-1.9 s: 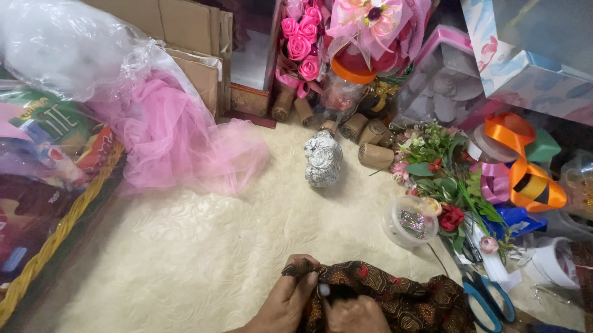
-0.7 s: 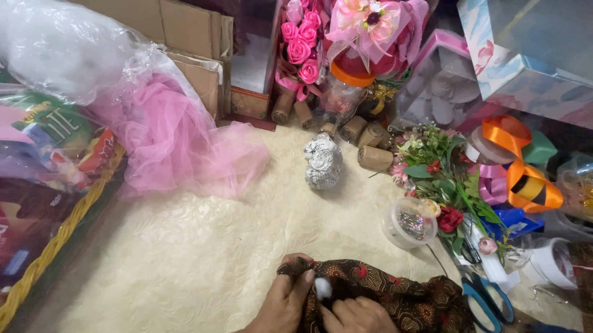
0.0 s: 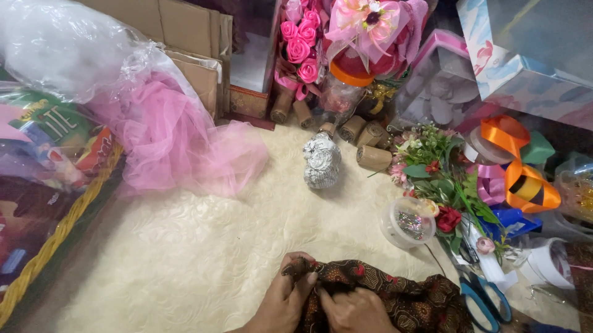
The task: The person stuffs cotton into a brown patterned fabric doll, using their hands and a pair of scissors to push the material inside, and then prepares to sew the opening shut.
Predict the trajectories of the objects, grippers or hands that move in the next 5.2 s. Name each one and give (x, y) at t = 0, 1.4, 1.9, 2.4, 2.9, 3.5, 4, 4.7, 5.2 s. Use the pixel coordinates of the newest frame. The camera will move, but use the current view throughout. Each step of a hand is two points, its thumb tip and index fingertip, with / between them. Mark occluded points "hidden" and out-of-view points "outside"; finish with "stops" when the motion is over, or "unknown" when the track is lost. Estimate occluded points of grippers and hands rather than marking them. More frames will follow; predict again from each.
right hand: (333, 307)/(319, 286) (333, 308)/(323, 295) (323, 320)/(323, 304) (328, 311)/(320, 291) (330, 309)/(328, 307) (340, 306)/(325, 285) (338, 307)/(321, 288) (329, 305)/(317, 287) (332, 312)/(321, 292)

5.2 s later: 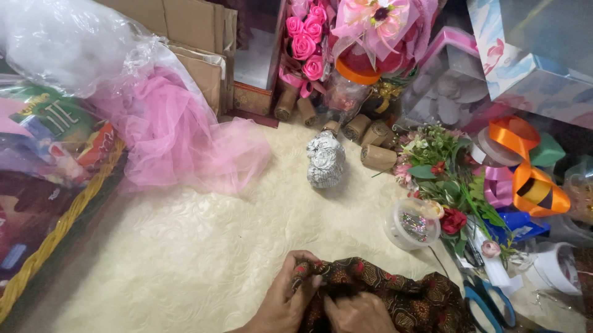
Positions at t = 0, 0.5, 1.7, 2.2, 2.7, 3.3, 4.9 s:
brown patterned fabric doll: (382, 290) (378, 288) (380, 289) (380, 289) (376, 282) (376, 301) (339, 294)
left hand: (317, 274)/(315, 262) (311, 268)/(309, 260) (315, 272)/(313, 260) (319, 282)/(317, 266) (318, 277)/(316, 264) (311, 270)/(310, 256) (325, 294)/(322, 281)
right hand: (331, 310)/(322, 290) (336, 302)/(320, 277) (323, 302)/(319, 301) (325, 311)/(321, 301) (345, 313)/(334, 285) (329, 298)/(324, 288) (334, 296)/(329, 280)

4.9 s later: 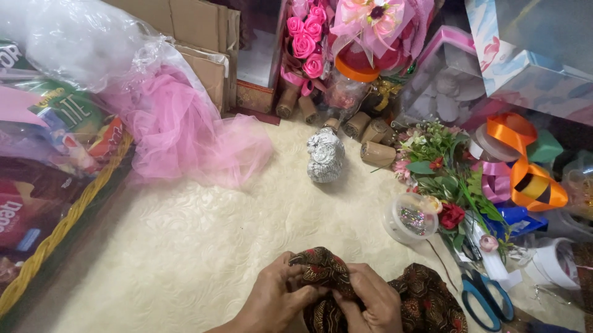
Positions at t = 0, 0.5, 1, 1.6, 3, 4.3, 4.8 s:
brown patterned fabric doll: (341, 287) (334, 297) (334, 295) (333, 288) (314, 252) (316, 256) (321, 262)
right hand: (336, 289)/(331, 272) (335, 293)/(334, 294) (334, 293)/(335, 293) (336, 287)/(336, 276) (321, 253)/(325, 244) unknown

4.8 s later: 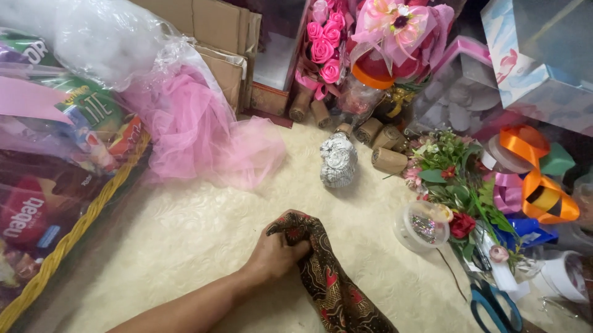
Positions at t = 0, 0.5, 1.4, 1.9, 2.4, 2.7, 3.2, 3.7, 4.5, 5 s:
brown patterned fabric doll: (329, 276) (320, 273) (318, 271) (313, 266) (313, 267) (315, 272) (314, 271) (313, 254) (321, 262) (323, 263)
left hand: (309, 242)/(312, 233) (311, 245)/(315, 231) (308, 258)/(320, 216) (306, 248)/(313, 251) (315, 255)/(325, 254) (312, 256)/(328, 241) (312, 258)/(320, 221) (322, 270)/(320, 237) (315, 269)/(318, 215) (307, 263)/(317, 261)

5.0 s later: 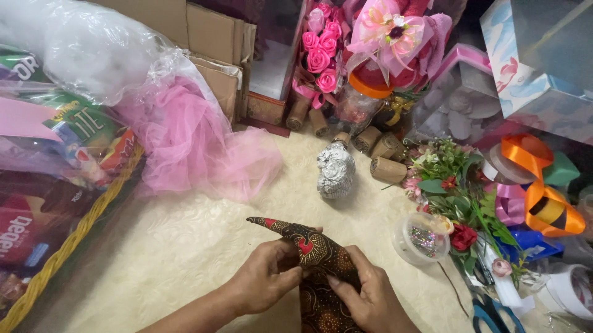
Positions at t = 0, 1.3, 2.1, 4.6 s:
brown patterned fabric doll: (324, 269) (327, 272) (330, 274) (332, 280)
left hand: (308, 270)/(318, 267) (317, 270)/(321, 262) (321, 265)/(331, 259) (316, 231)/(315, 230)
right hand: (330, 276)/(325, 262) (331, 277)/(323, 239) (347, 257)/(332, 231) unknown

